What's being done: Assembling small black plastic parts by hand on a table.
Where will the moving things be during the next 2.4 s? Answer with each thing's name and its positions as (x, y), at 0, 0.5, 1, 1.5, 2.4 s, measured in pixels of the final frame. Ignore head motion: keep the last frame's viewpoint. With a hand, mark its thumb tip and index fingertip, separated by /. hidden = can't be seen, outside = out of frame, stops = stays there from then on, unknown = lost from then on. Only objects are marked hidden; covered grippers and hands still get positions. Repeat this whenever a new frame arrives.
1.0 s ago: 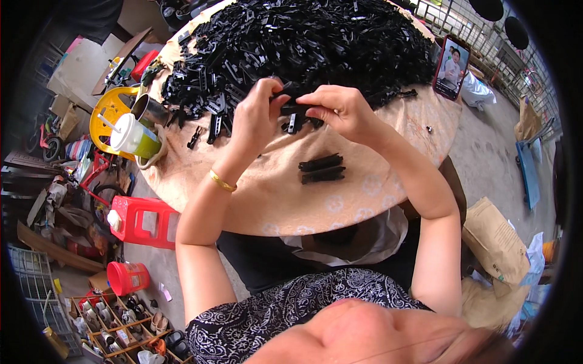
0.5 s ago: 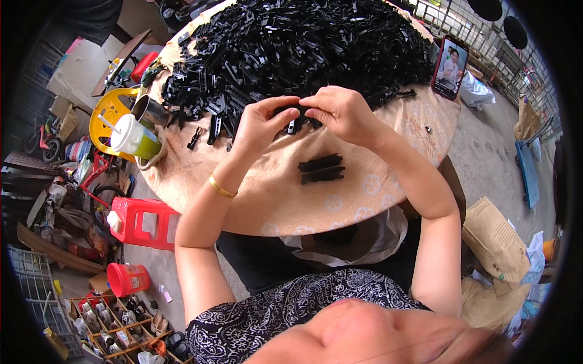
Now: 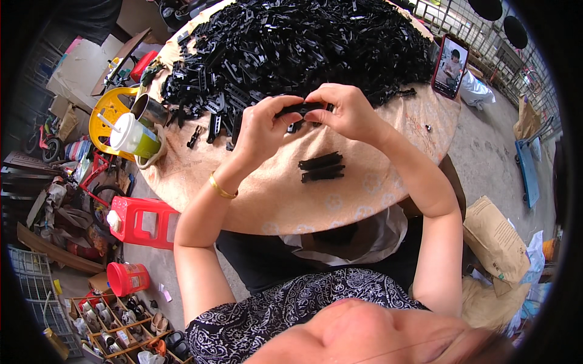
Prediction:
black plastic clip piece: (299, 108) (321, 153) stops
black plastic clip piece: (306, 108) (323, 155) stops
black plastic clip piece: hidden hidden (280, 98) (291, 107) (318, 145)
black plastic clip piece: hidden hidden (307, 97) (299, 108) (321, 147)
left hand: (293, 115)/(296, 98) (316, 163)/(321, 144) (275, 109)/(272, 105) (296, 111)/(292, 100) (309, 155)/(307, 140)
right hand: (309, 117)/(308, 102) (319, 109)/(315, 98) (318, 101)/(314, 96) (307, 109)/(302, 105) (311, 117)/(309, 107)

